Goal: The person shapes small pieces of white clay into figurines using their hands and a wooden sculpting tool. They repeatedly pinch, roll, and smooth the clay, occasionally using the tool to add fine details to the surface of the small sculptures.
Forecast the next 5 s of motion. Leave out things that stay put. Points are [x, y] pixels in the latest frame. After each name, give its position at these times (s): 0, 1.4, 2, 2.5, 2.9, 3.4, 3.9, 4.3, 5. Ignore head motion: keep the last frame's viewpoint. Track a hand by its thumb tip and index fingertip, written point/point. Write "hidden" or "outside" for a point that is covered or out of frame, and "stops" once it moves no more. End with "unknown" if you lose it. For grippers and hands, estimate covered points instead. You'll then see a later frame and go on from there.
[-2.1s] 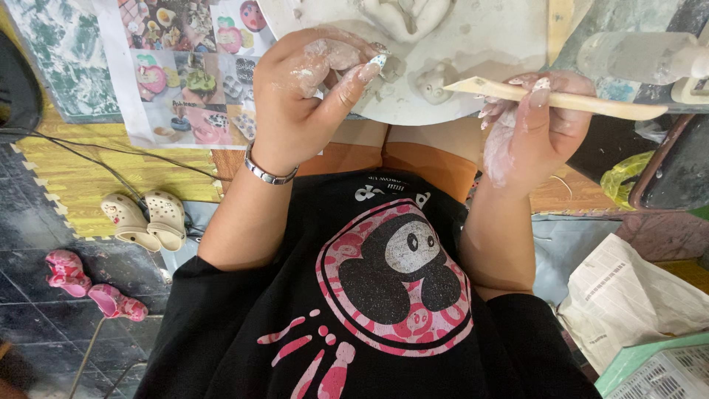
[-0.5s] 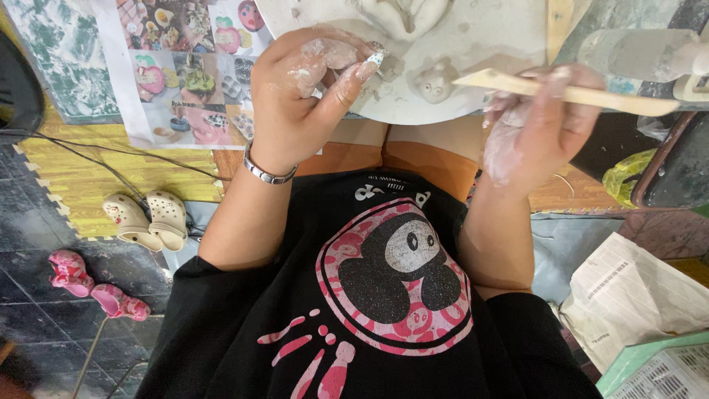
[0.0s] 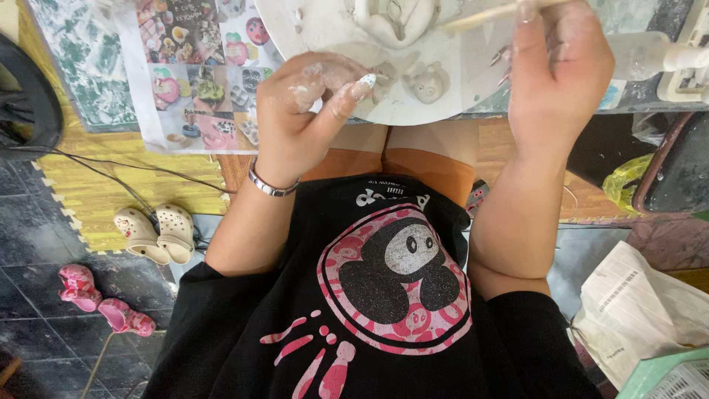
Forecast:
wooden sculpting tool: [521, 8] outside outside outside outside outside outside outside hidden
small clay head figurine with ears: [427, 83] [427, 83] [427, 83] [427, 83] [427, 83] [427, 83] [427, 83] [456, 86] [453, 88]
round white turntable: [401, 24] [401, 24] [401, 24] [401, 24] [401, 24] outside outside outside outside
left hand: [363, 86]/[357, 94] [401, 124]/[398, 112] [404, 91]/[383, 42] [404, 94]/[391, 47] [406, 96]/[396, 45] [443, 115]/[447, 56] [448, 113]/[472, 58] [439, 107]/[458, 63] [431, 103]/[458, 52]
right hand: [527, 11]/[527, 12] [434, 135]/[451, 129] outside outside outside outside outside [486, 96]/[503, 90] [455, 94]/[471, 84]

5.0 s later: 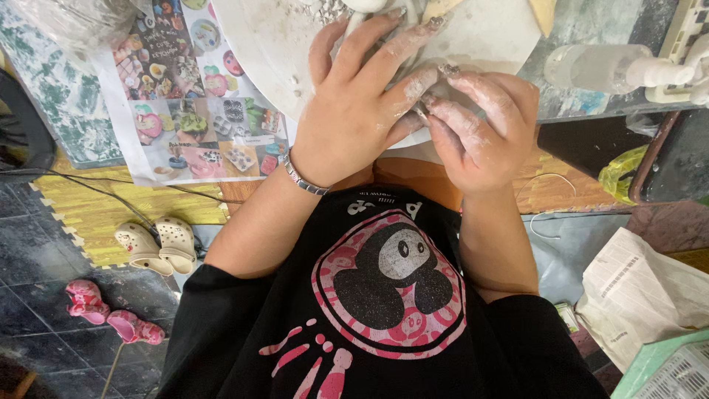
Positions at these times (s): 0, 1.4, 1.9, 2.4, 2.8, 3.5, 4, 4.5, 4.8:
small clay head figurine with ears: [427, 105] [423, 96] [416, 94] [418, 96] [416, 93] [408, 91] [410, 91] [412, 92] [415, 93]
left hand: [406, 121]/[425, 75] [404, 120]/[421, 74] [407, 113]/[418, 71] [405, 114]/[416, 72] [404, 116]/[415, 75] [404, 117]/[414, 61] [403, 123]/[415, 55] [401, 124]/[413, 60] [401, 123]/[414, 60]
right hand: [427, 113]/[439, 104] [411, 161]/[447, 121] [405, 159]/[434, 118] [412, 161]/[443, 108] [433, 170]/[486, 115] [418, 173]/[485, 106] [442, 175]/[518, 121] [437, 177]/[506, 121] [475, 140]/[538, 102]

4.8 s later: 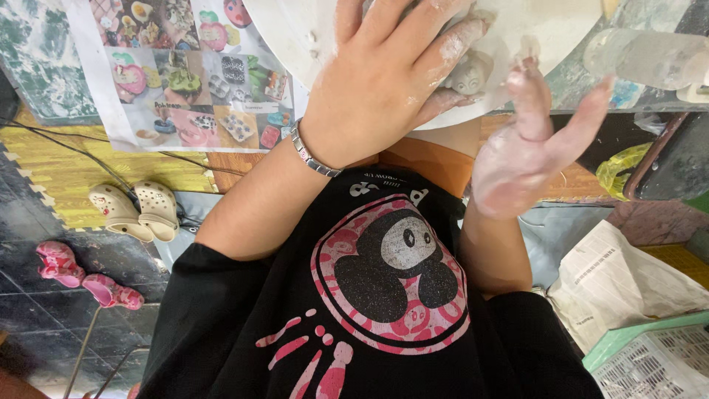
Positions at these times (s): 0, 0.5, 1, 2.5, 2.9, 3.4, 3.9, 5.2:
small clay head figurine with ears: [469, 74] [466, 76] [460, 74] [445, 84] [445, 84] [441, 85] stops
left hand: [434, 105]/[468, 32] [431, 105]/[465, 32] [432, 103]/[461, 31] [403, 122]/[383, 45] [413, 174]/[405, 106] [418, 185]/[409, 103] [422, 183]/[407, 98] [417, 182]/[412, 103]
right hand: [514, 132]/[594, 95] [504, 179]/[584, 90] [449, 184]/[527, 104] [431, 167]/[520, 125] [432, 160]/[501, 100] [424, 156]/[482, 89] [419, 154]/[473, 87] [419, 148]/[469, 86]

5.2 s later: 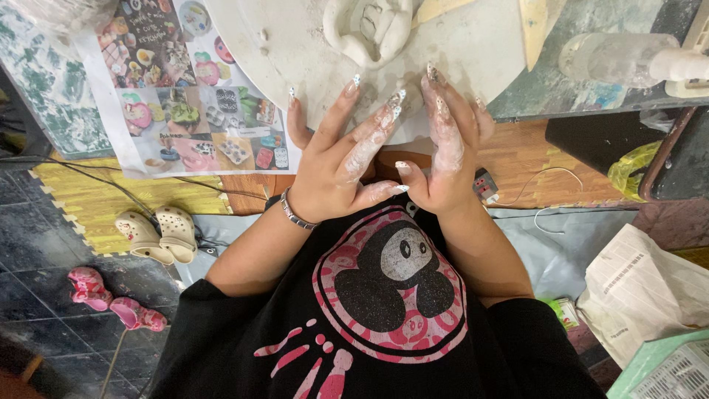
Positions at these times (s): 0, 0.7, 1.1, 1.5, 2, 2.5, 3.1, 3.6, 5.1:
small clay head figurine with ears: [411, 102] [405, 101] [405, 99] [405, 98] [404, 98] [405, 102] [407, 108] [401, 105] [418, 144]
left hand: [401, 189]/[389, 117] [399, 186]/[377, 107] [400, 186]/[376, 105] [399, 184]/[376, 104] [399, 185]/[377, 107] [395, 185]/[377, 115] [398, 198]/[383, 124] [380, 169]/[363, 120] [394, 155]/[407, 121]
right hand: [400, 157]/[437, 97] [392, 156]/[408, 100] [392, 156]/[414, 97] [389, 157]/[414, 98] [388, 158]/[411, 102] [387, 157]/[423, 99] [388, 135]/[452, 89] [399, 116]/[441, 75] [401, 146]/[446, 128]

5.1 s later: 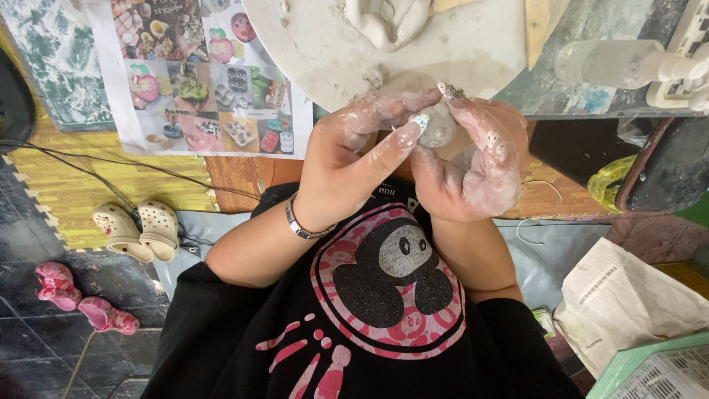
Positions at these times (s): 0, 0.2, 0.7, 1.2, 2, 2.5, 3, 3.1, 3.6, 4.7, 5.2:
wooden sculpting tool: [454, 3] [454, 3] [454, 3] [454, 3] [454, 3] [454, 3] [454, 3] [454, 3] [454, 3] [581, 61] [560, 91]
small clay head figurine with ears: [435, 125] [436, 125] [438, 107] [440, 104] [416, 138] [418, 144] [431, 118] [451, 97] [415, 101] stops
round white turntable: [399, 20] [399, 20] [399, 20] [399, 20] [399, 20] [399, 20] [399, 20] [399, 20] [399, 20] outside [392, 32]
left hand: [411, 136]/[423, 105] [412, 136]/[424, 103] [387, 110]/[419, 95] [383, 126]/[396, 71] [406, 151]/[408, 82] [381, 154]/[406, 116] [372, 132]/[387, 113] [361, 120]/[384, 85] [317, 112]/[338, 87] [401, 122]/[397, 46] [391, 130]/[404, 56]
right hand: [416, 130]/[465, 109] [418, 126]/[462, 105] [417, 123]/[503, 103] [428, 119]/[495, 87] [408, 158]/[473, 112] [407, 163]/[444, 122] [429, 135]/[481, 96] [444, 116]/[499, 80] [419, 120]/[471, 79] [597, 69]/[618, 59] outside

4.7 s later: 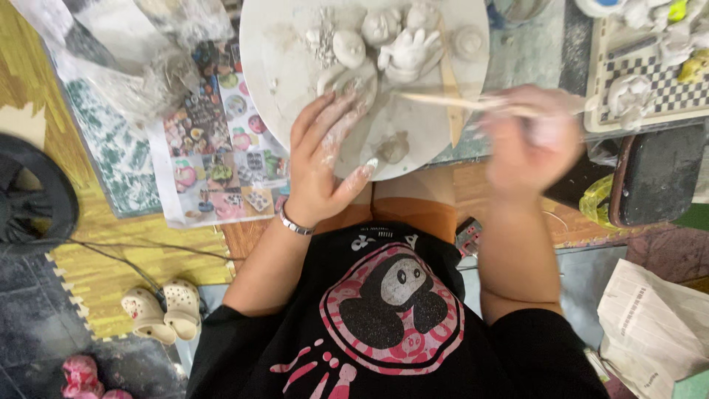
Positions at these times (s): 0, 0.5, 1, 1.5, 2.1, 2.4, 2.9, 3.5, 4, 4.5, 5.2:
wooden sculpting tool: [487, 105] [483, 128] [479, 147] [475, 163] [458, 173] [422, 197] [380, 186] [378, 186] [405, 195] [397, 195] [393, 192]
round white turntable: [364, 58] [355, 105] stops
left hand: [372, 164]/[358, 111] [365, 171]/[365, 118] [399, 187]/[383, 124] [387, 175]/[368, 122] [375, 173]/[366, 111] [369, 174]/[367, 110] [365, 174]/[362, 113] [364, 175]/[362, 116] [361, 179]/[363, 116] stops
right hand: [508, 109]/[519, 101] outside [652, 67]/[629, 67] [537, 178]/[537, 162] [534, 202]/[533, 180] [459, 236]/[456, 218] [428, 230]/[433, 223] [431, 224]/[434, 222] [461, 228]/[465, 225] [454, 222]/[446, 219] [447, 217]/[451, 216]

